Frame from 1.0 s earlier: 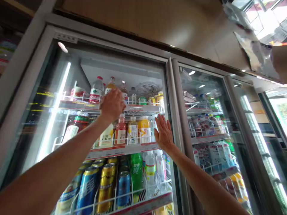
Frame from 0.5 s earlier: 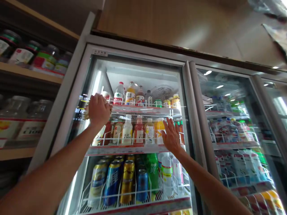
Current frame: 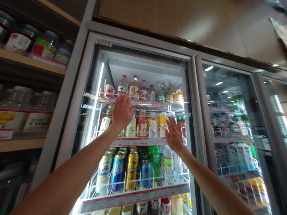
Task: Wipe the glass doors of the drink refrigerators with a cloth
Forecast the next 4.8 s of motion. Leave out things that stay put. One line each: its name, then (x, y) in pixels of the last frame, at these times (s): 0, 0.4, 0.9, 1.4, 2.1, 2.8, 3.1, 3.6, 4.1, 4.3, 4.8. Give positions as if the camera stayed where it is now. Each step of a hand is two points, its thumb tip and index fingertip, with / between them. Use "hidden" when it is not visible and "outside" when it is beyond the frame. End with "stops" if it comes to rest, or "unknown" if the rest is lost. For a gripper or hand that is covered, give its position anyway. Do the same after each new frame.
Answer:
small beige cleaning cloth: (117, 110) (124, 104) (166, 106) (188, 143) (161, 147) (107, 122) (89, 112) (126, 109) (165, 113) (181, 132) (183, 157)
left hand: (131, 107)/(129, 98) (137, 103)/(137, 94) (177, 109)/(179, 101) (196, 145)/(201, 139) (166, 144)/(172, 136) (120, 126)/(123, 115) (113, 115)/(112, 103) (139, 111)/(140, 101) (176, 117)/(177, 108) (191, 136)/(195, 128) (191, 163)/(200, 160)
right hand: (167, 130)/(166, 120) (180, 134)/(180, 123) (210, 147)/(208, 134) (222, 152)/(218, 138) (182, 146)/(179, 134) (159, 145)/(157, 134) (162, 144)/(160, 133) (179, 152)/(175, 140) (207, 159)/(202, 147) (217, 166)/(209, 154) (231, 182)/(220, 169)

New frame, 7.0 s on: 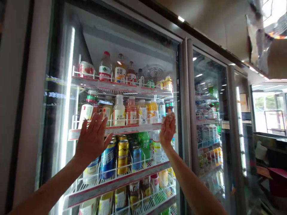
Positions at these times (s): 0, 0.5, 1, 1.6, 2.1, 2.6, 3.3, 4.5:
small beige cleaning cloth: (170, 119) (169, 122) (152, 123) (120, 137) (130, 132) (95, 129) (118, 119) (142, 148)
left hand: (112, 134)/(107, 117) (113, 133)/(109, 117) (99, 144)/(91, 127) (99, 144)/(90, 127) (98, 145)/(92, 128) (78, 145)/(73, 127) (72, 160)/(65, 142) (109, 170)/(108, 155)
right hand: (160, 127)/(163, 117) (162, 130)/(162, 121) (149, 134)/(152, 123) (125, 148)/(122, 136) (135, 141)/(132, 131) (106, 131)/(98, 119) (108, 142)/(106, 130) (138, 159)/(139, 147)

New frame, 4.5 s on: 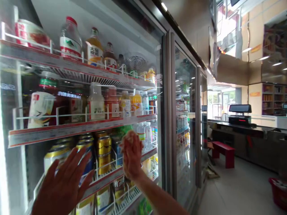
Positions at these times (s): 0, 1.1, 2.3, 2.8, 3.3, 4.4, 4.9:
small beige cleaning cloth: (129, 141) (89, 168) hidden (76, 170) outside (124, 92) (96, 82)
left hand: (92, 172)/(90, 154) (51, 188)/(37, 171) (69, 193)/(69, 176) outside outside (42, 125)/(23, 98) (42, 125)/(24, 97)
right hand: (125, 153)/(127, 140) (99, 176)/(91, 165) unknown

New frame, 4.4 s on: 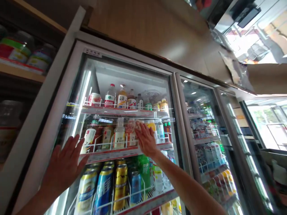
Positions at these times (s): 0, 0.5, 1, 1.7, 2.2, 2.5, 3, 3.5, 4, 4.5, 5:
small beige cleaning cloth: (138, 127) (119, 123) (129, 111) (109, 128) (173, 125) (145, 129) (135, 131) (115, 125) (148, 135) (156, 138) (148, 133)
left hand: (87, 156)/(84, 140) (87, 155)/(85, 139) (90, 129)/(88, 114) (89, 129)/(89, 115) (98, 133)/(95, 118) (99, 132)/(97, 118) (134, 136)/(135, 125) (121, 130)/(123, 123) (149, 139)/(151, 133) (158, 141)/(160, 134) (150, 137)/(152, 130)
right hand: (147, 133)/(144, 124) (129, 127)/(124, 118) (122, 124)/(121, 115) (115, 138)/(112, 128) (164, 129)/(164, 122) (152, 133)/(149, 126) (131, 147)/(129, 135) (162, 146)/(163, 136) (165, 147)/(168, 137) stops

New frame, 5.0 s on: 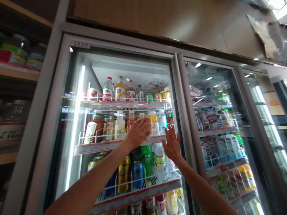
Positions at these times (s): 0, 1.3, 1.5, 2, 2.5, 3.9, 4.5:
small beige cleaning cloth: (142, 125) (130, 120) (156, 138) (151, 120) (147, 103) (86, 110) (130, 105)
left hand: (144, 129)/(146, 122) (140, 122)/(141, 115) (160, 139)/(164, 133) (160, 127)/(162, 120) (157, 109)/(157, 103) (105, 109)/(104, 102) (143, 108)/(143, 101)
right hand: (163, 140)/(166, 129) (165, 141)/(166, 130) (167, 140)/(168, 130) (173, 129)/(175, 119) (175, 129)/(178, 119) (164, 126)/(166, 117) (173, 127)/(175, 117)

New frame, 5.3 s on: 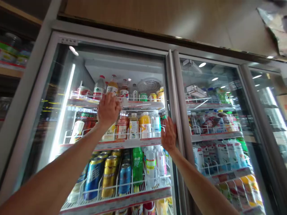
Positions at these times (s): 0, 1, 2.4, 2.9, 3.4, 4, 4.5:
small beige cleaning cloth: (109, 104) (68, 110) (80, 121) (62, 128) (42, 135) (102, 138) (114, 140)
left hand: (128, 109)/(127, 101) (87, 114)/(86, 105) (100, 126)/(99, 115) unknown
right hand: (163, 130)/(167, 119) (146, 131)/(146, 120) (149, 139)/(148, 127) (151, 141)/(151, 130) (151, 145)/(154, 134) (146, 150)/(148, 138) (147, 152)/(148, 140)

